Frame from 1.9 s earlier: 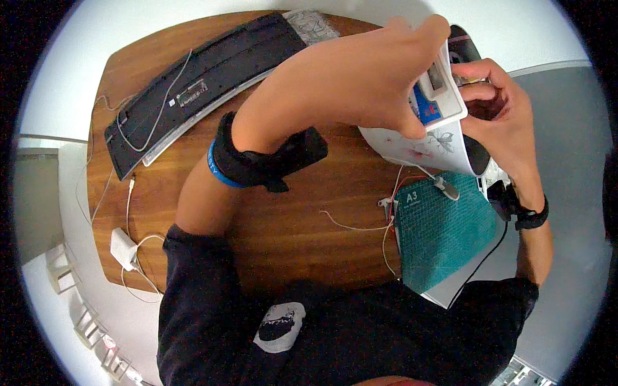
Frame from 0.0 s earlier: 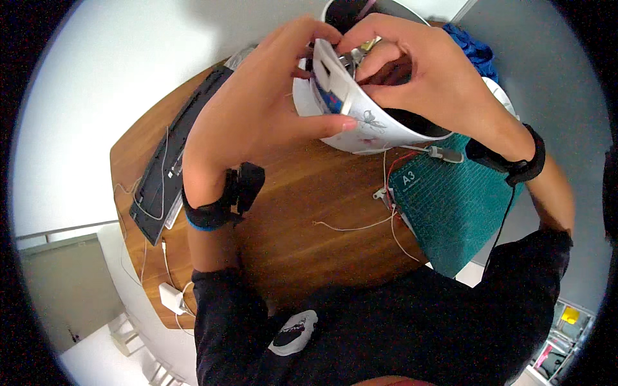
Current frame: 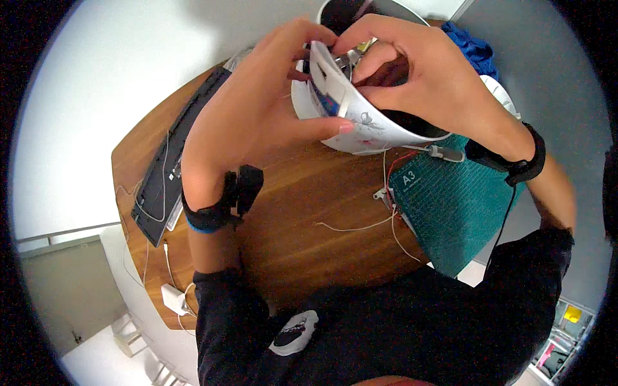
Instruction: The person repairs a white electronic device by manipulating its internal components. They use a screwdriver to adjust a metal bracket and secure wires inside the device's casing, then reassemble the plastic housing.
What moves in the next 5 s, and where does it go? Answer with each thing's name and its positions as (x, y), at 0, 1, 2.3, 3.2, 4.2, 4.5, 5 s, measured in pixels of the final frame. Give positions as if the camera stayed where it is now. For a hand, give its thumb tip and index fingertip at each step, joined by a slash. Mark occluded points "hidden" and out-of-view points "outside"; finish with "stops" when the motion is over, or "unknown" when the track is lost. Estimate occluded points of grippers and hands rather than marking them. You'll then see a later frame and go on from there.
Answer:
white rice cooker body: (375, 101) (392, 72) (375, 90) (388, 110) (377, 119) (393, 116) (405, 123)
left hand: (343, 127)/(336, 43) (342, 147)/(340, 72) (361, 140)/(352, 71) (364, 147)/(364, 97) (347, 146)/(341, 108) (358, 143)/(356, 104) (383, 142)/(381, 111)
right hand: (363, 95)/(345, 57) (379, 110)/(391, 94) (320, 94)/(312, 87) (364, 142)/(358, 140) (395, 164)/(392, 151) (393, 157)/(390, 142) (396, 162)/(398, 147)

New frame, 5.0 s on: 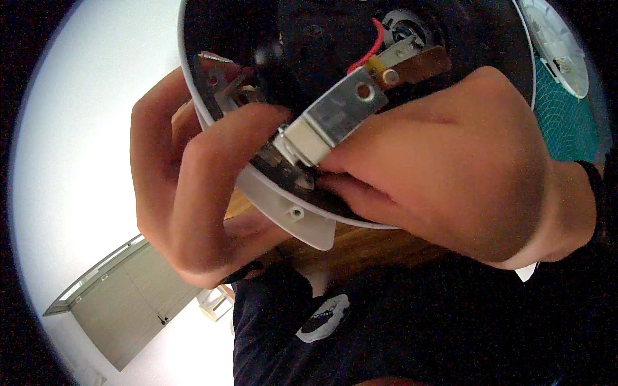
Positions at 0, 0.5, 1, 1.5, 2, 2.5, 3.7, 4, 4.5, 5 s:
white rice cooker body: (352, 87) (350, 99) (319, 109) (368, 102) (382, 77) (287, 109) (193, 207) (193, 195) (214, 175) (226, 167)
left hand: (303, 155)/(246, 100) (308, 160)/(270, 106) (268, 158)/(230, 100) (338, 148)/(297, 103) (347, 125)/(301, 62) (253, 188)/(150, 112) (152, 257)/(124, 197) (123, 242)/(110, 130) (193, 226)/(131, 192) (224, 231)/(141, 188)
right hand: (346, 192)/(333, 163) (350, 182)/(328, 151) (340, 183)/(316, 157) (368, 163)/(353, 139) (383, 154)/(368, 128) (305, 200)/(277, 189) (239, 275)/(204, 267) (259, 259)/(220, 248) (245, 247)/(204, 240) (258, 249)/(225, 232)

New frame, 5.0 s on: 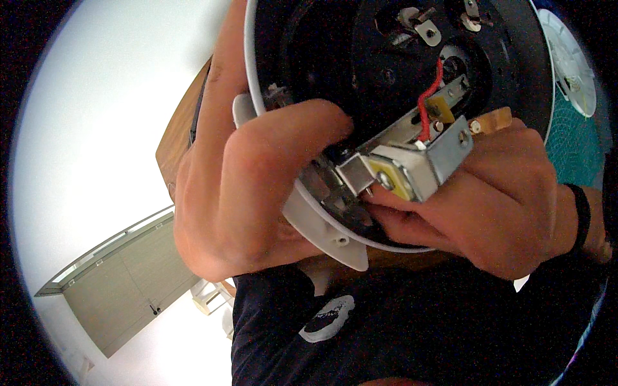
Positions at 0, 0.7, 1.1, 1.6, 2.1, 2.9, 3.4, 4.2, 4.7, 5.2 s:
white rice cooker body: (398, 108) (431, 108) (473, 93) (473, 120) (445, 155) (451, 151) (450, 149) (451, 148) (448, 150) (445, 148)
left hand: (338, 192)/(255, 111) (313, 102)/(279, 54) (429, 177)/(450, 95) (411, 198)/(426, 163) (406, 245)/(397, 222) (416, 232)/(376, 188) (415, 230)/(383, 185) (424, 223)/(394, 184) (420, 222)/(387, 186) (406, 215)/(389, 190)
right hand: (397, 208)/(388, 179) (427, 205)/(410, 175) (428, 152)/(427, 131) (424, 180)/(427, 162) (394, 203)/(391, 187) (423, 219)/(418, 202) (425, 212)/(427, 205) (428, 210)/(436, 203) (425, 211)/(428, 199) (416, 219)/(415, 201)

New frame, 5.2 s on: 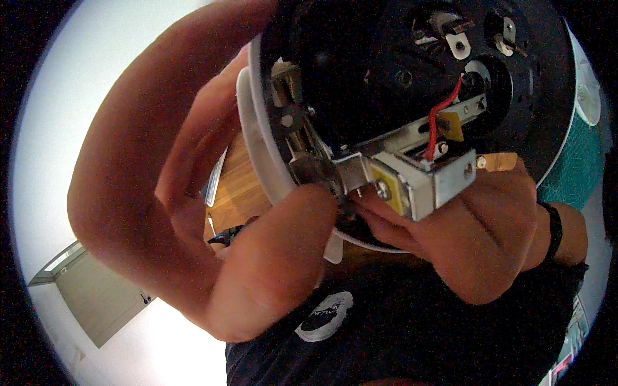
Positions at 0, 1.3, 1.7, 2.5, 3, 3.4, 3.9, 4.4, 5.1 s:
white rice cooker body: (413, 111) (327, 67) (385, 71) (390, 62) (398, 63) (398, 65) (398, 69) (401, 62) (406, 50)
left hand: (346, 208)/(312, 167) (265, 160)/(217, 130) (309, 127)/(235, 75) (312, 137)/(268, 103) (331, 152)/(301, 104) (327, 149)/(300, 106) (324, 144)/(297, 102) (325, 146)/(298, 100) (339, 152)/(316, 108)
right hand: (375, 216)/(369, 188) (317, 159)/(282, 151) (353, 130)/(329, 120) (335, 124)/(321, 111) (337, 125)/(327, 115) (351, 124)/(346, 114) (459, 104)/(444, 90) (444, 109)/(414, 92) (417, 109)/(413, 104)

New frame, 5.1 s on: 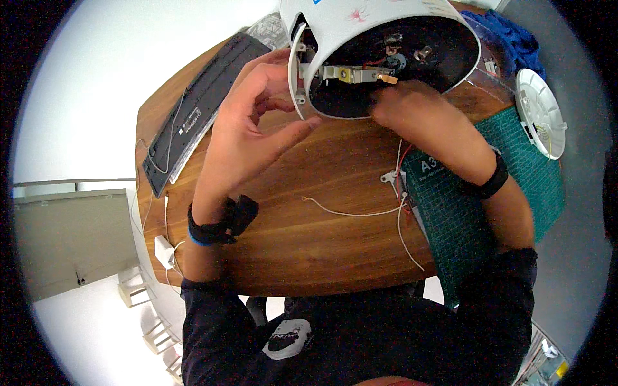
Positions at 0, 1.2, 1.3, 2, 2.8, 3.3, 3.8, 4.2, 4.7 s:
white rice cooker body: (381, 50) (386, 50) (386, 50) (385, 52) (381, 70) (378, 73) (382, 63) stops
left hand: (312, 123)/(305, 78) (318, 103)/(311, 58) (318, 103)/(311, 58) (320, 113)/(312, 63) (320, 114)/(313, 71) (318, 113)/(313, 68) (315, 119)/(309, 66) stops
right hand: (384, 116)/(382, 113) (337, 81)/(327, 71) (336, 83)/(326, 71) (333, 89)/(325, 78) (332, 91)/(327, 77) (330, 90)/(323, 82) stops

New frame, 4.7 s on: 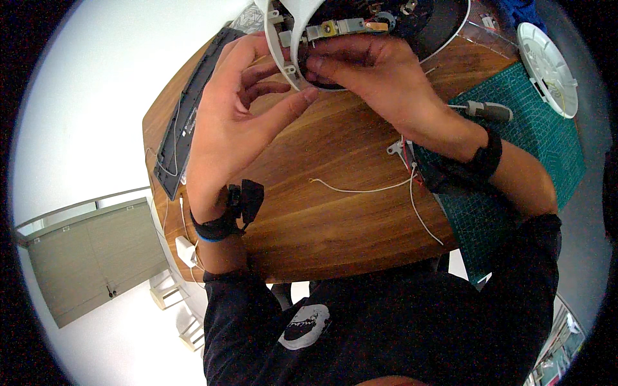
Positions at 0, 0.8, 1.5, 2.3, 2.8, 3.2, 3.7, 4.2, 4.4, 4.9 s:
white rice cooker body: (365, 23) (367, 26) (368, 24) (367, 25) (362, 25) (358, 30) (357, 29) stops
left hand: (307, 97)/(289, 43) (306, 97)/(290, 49) (307, 96)/(292, 46) (307, 96)/(292, 43) (299, 90)/(276, 45) (295, 95)/(279, 57) (294, 95)/(277, 55) (291, 92)/(278, 47) (292, 92)/(280, 47) (287, 97)/(276, 58)
right hand: (315, 67)/(306, 55) (312, 64)/(303, 57) (315, 60)/(301, 55) (316, 60)/(301, 56) (309, 63)/(302, 50) (308, 68)/(301, 55) (304, 68)/(299, 54) (304, 67)/(297, 50) (304, 66)/(297, 50) (302, 73)/(296, 59)

